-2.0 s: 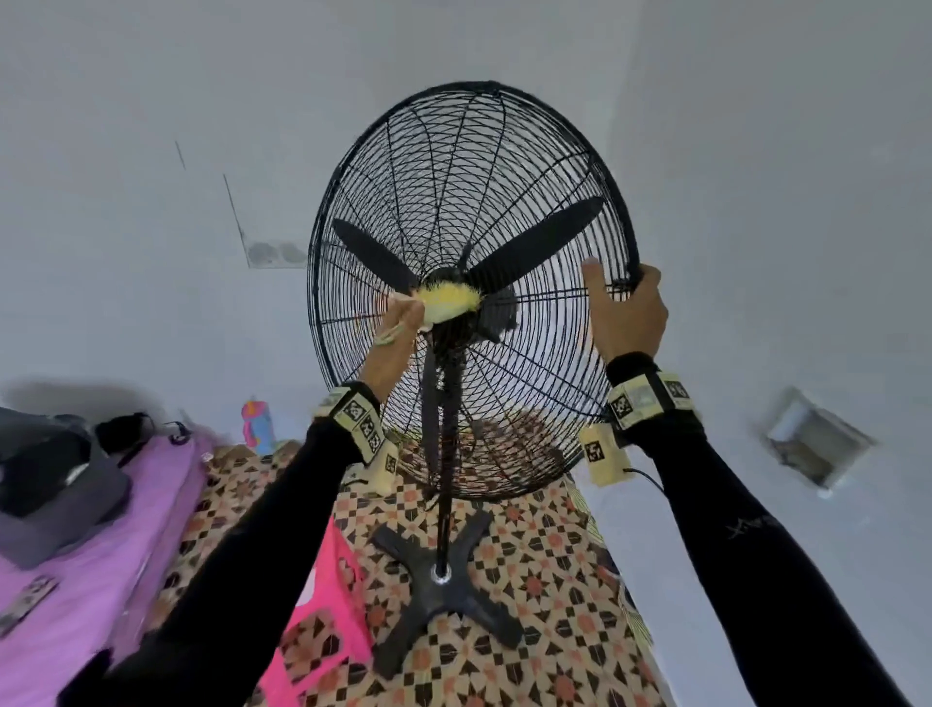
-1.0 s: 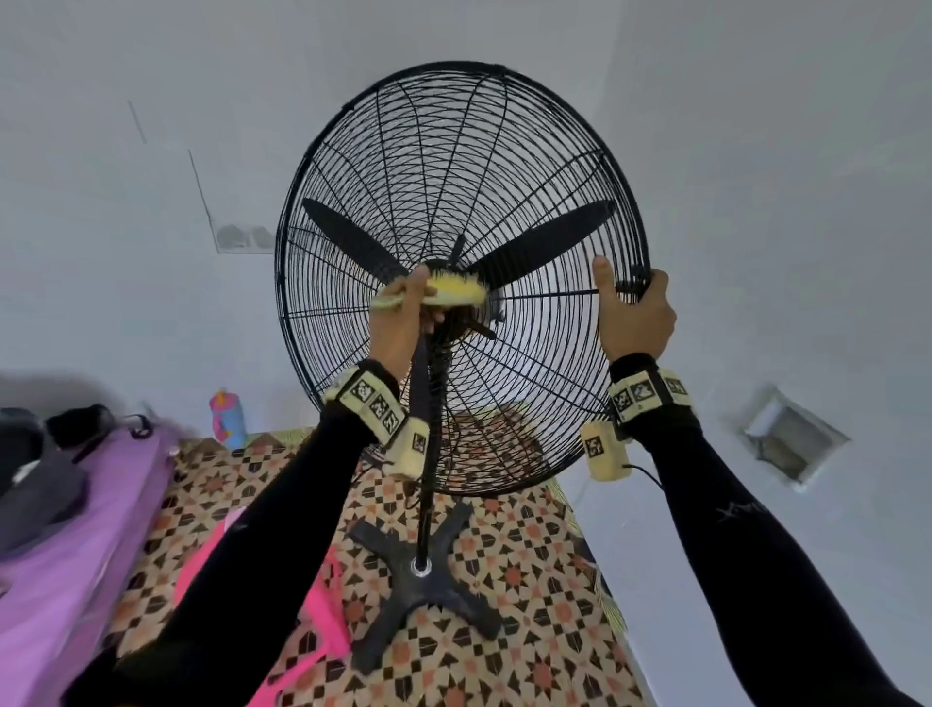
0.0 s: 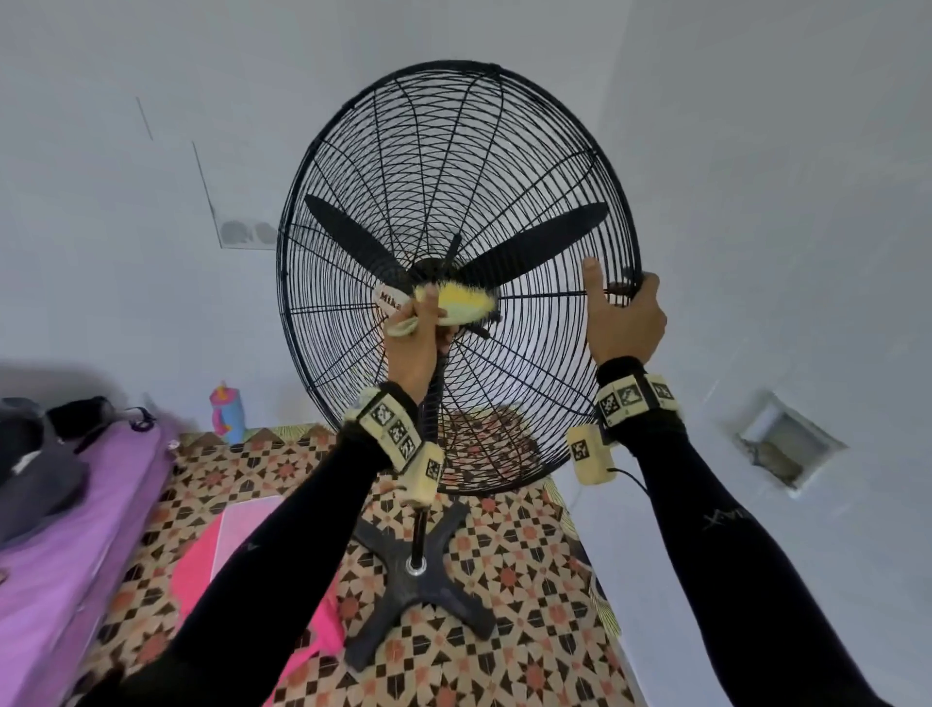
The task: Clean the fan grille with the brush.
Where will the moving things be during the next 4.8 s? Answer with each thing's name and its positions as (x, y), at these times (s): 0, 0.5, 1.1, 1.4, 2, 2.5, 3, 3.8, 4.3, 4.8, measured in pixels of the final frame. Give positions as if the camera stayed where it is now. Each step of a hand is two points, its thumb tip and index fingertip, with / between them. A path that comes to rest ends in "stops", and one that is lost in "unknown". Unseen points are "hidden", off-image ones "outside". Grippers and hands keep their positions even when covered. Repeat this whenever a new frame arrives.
yellow scrub brush: (456, 305) (468, 335) (465, 296) (471, 353) (504, 304) (522, 320) (540, 370) (570, 290) (584, 296) (592, 323)
black pedestal fan: (451, 284) (453, 286) (453, 285) (459, 287) (465, 287) (472, 294) (472, 296) (469, 296) (481, 301) (508, 308)
left hand: (434, 299)/(447, 321) (451, 326)/(456, 352) (440, 287)/(454, 305) (453, 339)/(460, 357) (477, 298)/(490, 317) (502, 319)/(512, 340) (525, 368)/(523, 395) (572, 297)/(568, 328) (598, 301)/(581, 343) (597, 336)/(584, 377)
right hand: (594, 261)/(619, 282) (597, 261)/(621, 285) (591, 263)/(618, 283) (592, 263)/(619, 285) (602, 262)/(614, 278) (620, 257)/(608, 277) (640, 291)/(597, 304) (612, 293)/(575, 312) (598, 315)/(570, 326) (632, 294)/(578, 326)

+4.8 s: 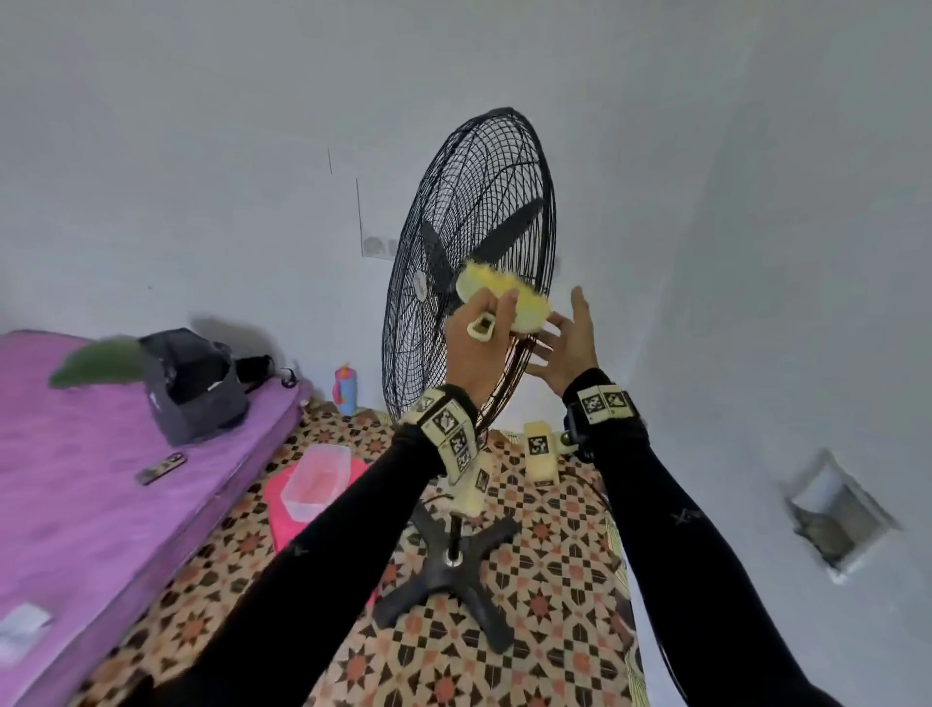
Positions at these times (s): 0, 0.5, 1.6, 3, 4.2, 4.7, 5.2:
yellow scrub brush: (502, 294) (489, 293) (608, 264) (695, 245) (591, 258) (584, 262) (550, 280)
black pedestal fan: (463, 284) (470, 280) (472, 279) (447, 273) (445, 275) stops
left hand: (505, 305)/(494, 338) (453, 281)/(475, 297) (507, 268)/(556, 223) (529, 268)/(561, 210) (529, 268)/(559, 208) (528, 267)/(559, 208) (516, 261)/(548, 200)
right hand: (569, 286)/(530, 311) (534, 269)/(564, 283) (629, 283)/(644, 281) (708, 239)/(731, 253) (620, 252)/(605, 263) (584, 266)/(582, 268) (562, 281)/(558, 284)

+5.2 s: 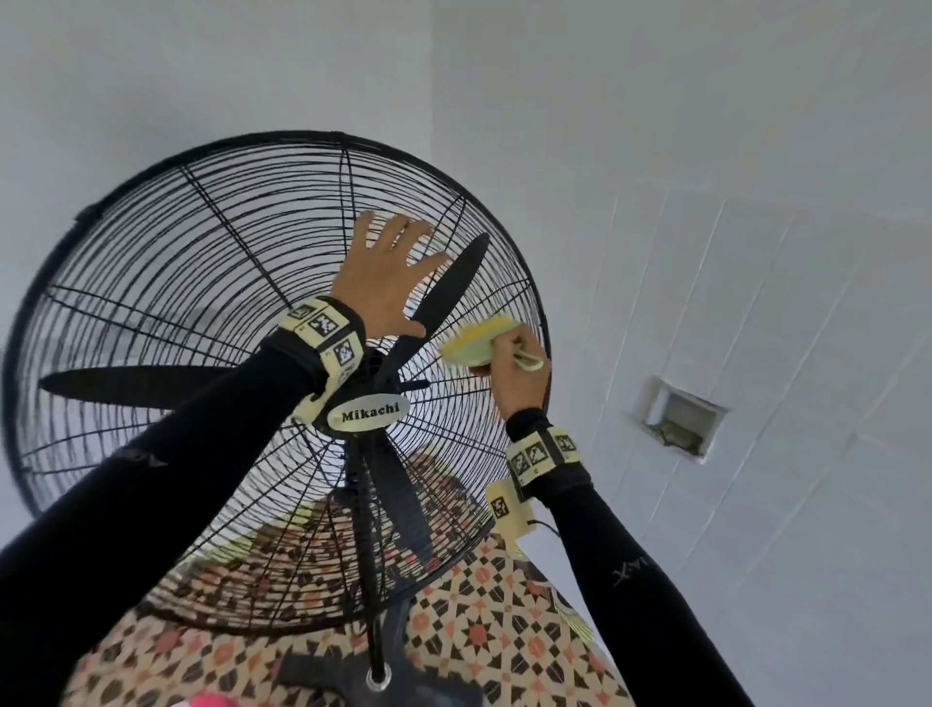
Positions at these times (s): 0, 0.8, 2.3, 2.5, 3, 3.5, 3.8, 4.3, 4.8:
yellow scrub brush: (482, 343) (470, 359) (407, 358) (422, 377) (406, 335) (437, 360) (435, 358) (446, 342) (446, 306)
black pedestal fan: (309, 388) (317, 379) (320, 378) (318, 378) (316, 384) (318, 376) (320, 379) (327, 381) (330, 381)
left hand: (422, 334)/(433, 247) (400, 345)/(394, 249) (391, 319)/(395, 257) (392, 316)/(395, 256) (385, 301)/(392, 260) (384, 296)/(391, 257) (382, 300)/(390, 259) stops
right hand: (501, 340)/(494, 344) (478, 368)/(473, 367) (412, 367)/(425, 369) (418, 372)/(435, 377) (416, 345)/(431, 347) (434, 334)/(450, 342) (420, 318)/(446, 325) (446, 311)/(459, 318) (455, 302)/(468, 307)

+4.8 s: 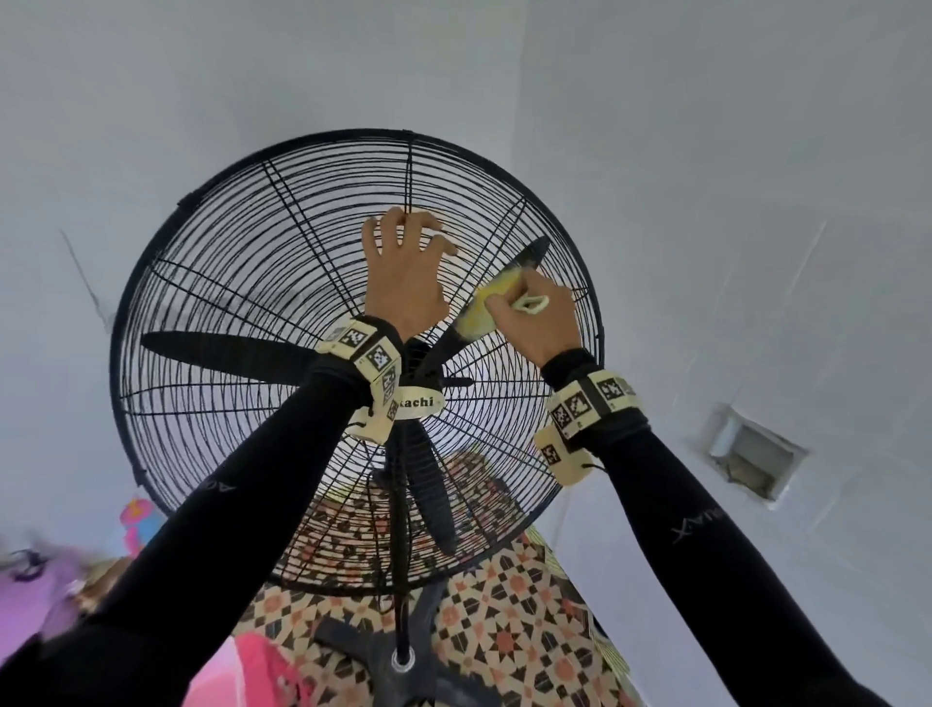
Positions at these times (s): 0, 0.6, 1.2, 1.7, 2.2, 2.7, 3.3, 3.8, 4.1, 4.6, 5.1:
yellow scrub brush: (488, 305) (512, 312) (518, 274) (537, 306) (532, 241) (567, 301) (592, 274) (600, 281) (545, 199) (574, 224) (554, 190)
black pedestal fan: (373, 366) (373, 368) (369, 367) (371, 368) (375, 369) (377, 369) (383, 373) (384, 375) (384, 375) (389, 376) (377, 379)
left hand: (428, 300)/(443, 257) (452, 249)/(466, 205) (480, 234)/(485, 202) (478, 231)/(484, 203) (479, 230)/(487, 202) (478, 228)/(485, 199) (482, 231)/(489, 201) (479, 230)/(487, 202) (475, 231)/(483, 201) (478, 231)/(486, 202) (467, 232)/(489, 198)
right hand: (497, 301)/(510, 307) (521, 297)/(533, 302) (534, 275)/(546, 282) (538, 267)/(553, 273) (552, 240)/(561, 240) (558, 261)/(579, 260) (600, 237)/(601, 255) (621, 246)/(611, 261) (576, 192)/(559, 188) (602, 205)/(590, 207) (581, 186)/(571, 181)

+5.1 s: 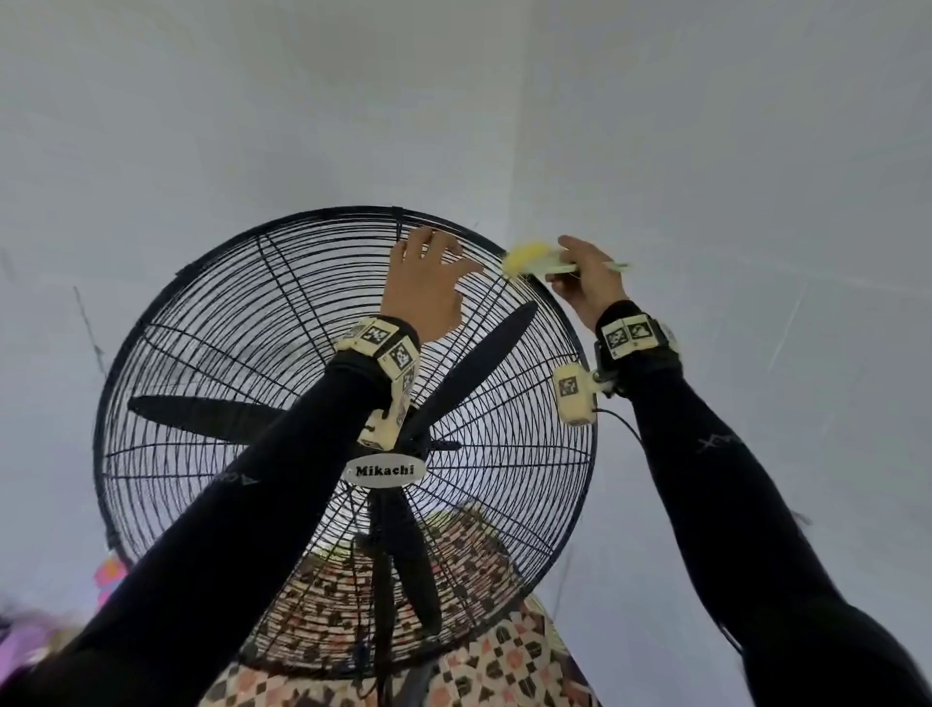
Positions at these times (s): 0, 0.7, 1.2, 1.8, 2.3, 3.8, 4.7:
yellow scrub brush: (536, 261) (506, 275) (484, 318) (443, 374) (460, 352) (398, 409) (422, 411)
black pedestal fan: (358, 443) (343, 443) (332, 441) stops
left hand: (451, 299)/(473, 268) (425, 318)/(427, 266) (410, 323)/(396, 263) (408, 324)/(395, 263) (408, 327)/(397, 267) (392, 323)/(394, 266) (378, 321)/(381, 264)
right hand: (561, 258)/(552, 252) (520, 281)/(521, 272) (505, 287)/(509, 290) (453, 368)/(456, 362) (472, 351)/(477, 347) (377, 435)/(382, 426) (410, 388)/(421, 377)

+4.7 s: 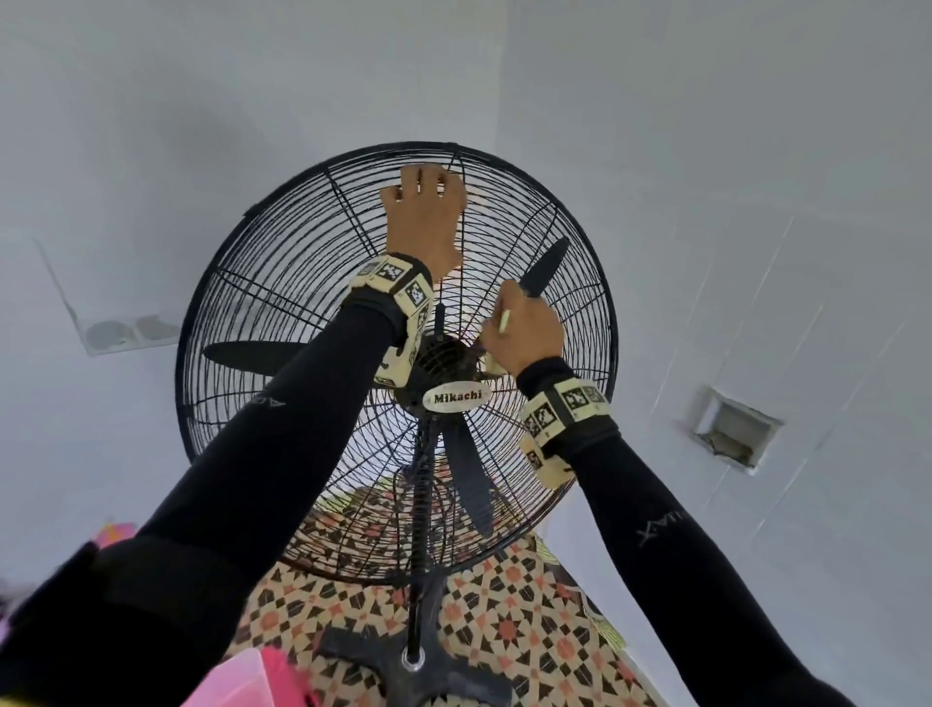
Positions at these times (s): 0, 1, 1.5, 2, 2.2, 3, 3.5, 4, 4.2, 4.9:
yellow scrub brush: (498, 338) (501, 317) (510, 314) (482, 269) (515, 290) (490, 246) (524, 248) (495, 209) (532, 228) (525, 137)
black pedestal fan: (405, 369) (408, 369) (412, 369) (414, 368) (415, 368) (421, 370) (426, 372) (432, 370) (434, 371) (425, 375)
left hand: (447, 257)/(450, 200) (440, 257)/(456, 231) (445, 262)/(456, 239) (440, 254)/(458, 232) (438, 257)/(455, 229) (438, 252)/(443, 194) (437, 252)/(449, 209) (437, 255)/(452, 216) (436, 253)/(455, 217) (462, 210)/(439, 152)
right hand: (486, 318)/(495, 307) (492, 302)/(496, 293) (500, 281)/(509, 269) (486, 264)/(487, 258) (508, 259)/(511, 251) (504, 235)/(503, 232) (523, 203)/(528, 210) (506, 198)/(499, 189) (527, 212)/(531, 193) (525, 137)/(535, 129)

